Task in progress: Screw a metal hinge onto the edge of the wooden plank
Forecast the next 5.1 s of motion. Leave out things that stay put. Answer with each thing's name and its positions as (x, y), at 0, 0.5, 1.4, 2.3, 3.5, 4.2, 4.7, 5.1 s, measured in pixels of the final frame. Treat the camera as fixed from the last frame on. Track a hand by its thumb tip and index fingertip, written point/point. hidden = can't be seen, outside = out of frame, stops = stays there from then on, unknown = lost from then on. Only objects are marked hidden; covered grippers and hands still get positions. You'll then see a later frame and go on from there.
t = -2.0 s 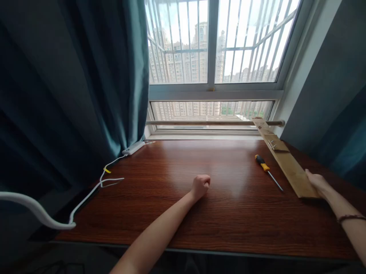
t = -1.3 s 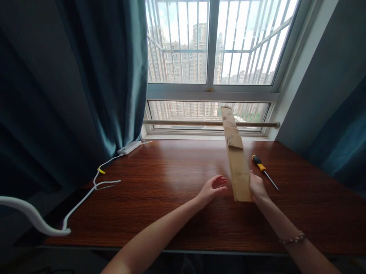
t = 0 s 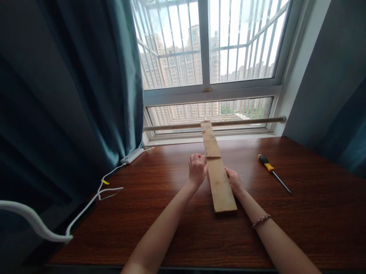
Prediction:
small wooden piece: (213, 149) (213, 149) (196, 153) stops
black and yellow screwdriver: (271, 168) (271, 168) (271, 168) (264, 156) (215, 135) stops
left hand: (209, 165)/(208, 160) (217, 158)/(218, 157) (200, 153)/(202, 154) (202, 155)/(205, 155) (203, 154)/(204, 154) (203, 154)/(204, 153) (203, 154)/(204, 153) (203, 155)/(204, 157)
right hand: (223, 168)/(219, 172) (224, 167)/(221, 171) (224, 166)/(220, 172) (258, 155)/(262, 156) (214, 135)/(218, 135) (212, 135)/(218, 137) (211, 136)/(217, 137) (214, 134)/(220, 136)

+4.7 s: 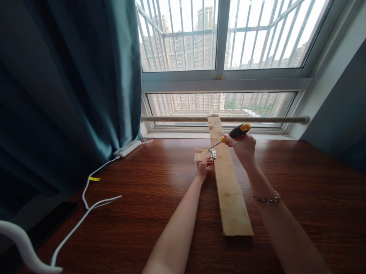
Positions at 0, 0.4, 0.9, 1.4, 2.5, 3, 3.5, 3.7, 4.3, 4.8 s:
left hand: (210, 155)/(210, 154) (209, 155)/(211, 158) (209, 155)/(210, 158) (210, 155)/(211, 159) (209, 155)/(210, 162) (209, 157)/(210, 162) (209, 158)/(211, 162) (209, 158)/(211, 163) (210, 157)/(210, 159) (209, 157)/(210, 160)
right hand: (225, 135)/(232, 137) (230, 132)/(236, 136) (227, 134)/(235, 138) (220, 143)/(226, 138) (222, 136)/(233, 132) (222, 139)/(230, 133) (225, 135)/(235, 131) (225, 134)/(235, 130) (221, 138)/(230, 133) (225, 135)/(236, 133)

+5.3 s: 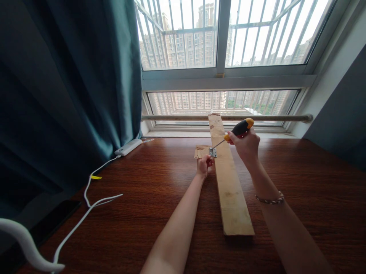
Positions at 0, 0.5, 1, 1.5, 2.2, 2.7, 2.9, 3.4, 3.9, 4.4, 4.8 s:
black and yellow screwdriver: (231, 135) (259, 141) (249, 165) (247, 165) (242, 165) stops
right hand: (228, 132)/(239, 129) (256, 134)/(261, 136) (243, 161)/(247, 160) (240, 157)/(246, 157) (211, 155)/(212, 153) (209, 153)/(211, 152) (209, 154)/(211, 152) (216, 147)/(217, 145) (214, 148)/(214, 148) (212, 150)/(212, 148) (212, 151)/(211, 149)

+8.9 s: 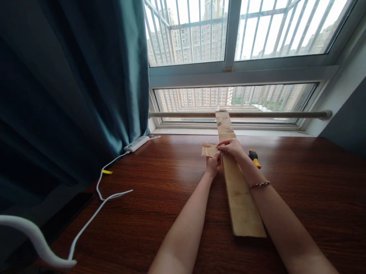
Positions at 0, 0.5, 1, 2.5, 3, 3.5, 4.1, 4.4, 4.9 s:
small wooden piece: (209, 150) (209, 150) (208, 150) (178, 169) (174, 171) stops
left hand: (220, 150)/(218, 153) (220, 150)/(219, 154) (220, 151)/(218, 156) (183, 168)/(185, 173) (190, 181)/(193, 172) (189, 180)/(187, 172) (186, 181)/(187, 170) stops

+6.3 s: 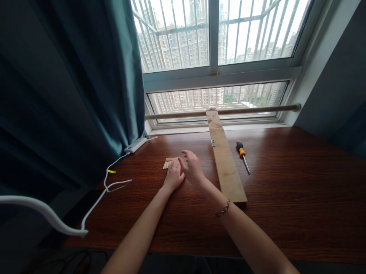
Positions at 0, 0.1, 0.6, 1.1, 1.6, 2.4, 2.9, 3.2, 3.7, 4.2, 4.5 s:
black and yellow screwdriver: (242, 153) (242, 153) (242, 152) (243, 141) (243, 116) (231, 123) (229, 122) (225, 123) (229, 123) (231, 125) (228, 126)
right hand: (182, 158)/(182, 153) (200, 150)/(198, 148) (238, 153)/(242, 152) (239, 143)/(241, 144) (232, 119)/(236, 120) (223, 122)/(228, 124) (222, 123)/(226, 124) (219, 125)/(224, 123) (224, 121)/(231, 122) (226, 122)/(233, 121) (223, 125)/(229, 123)

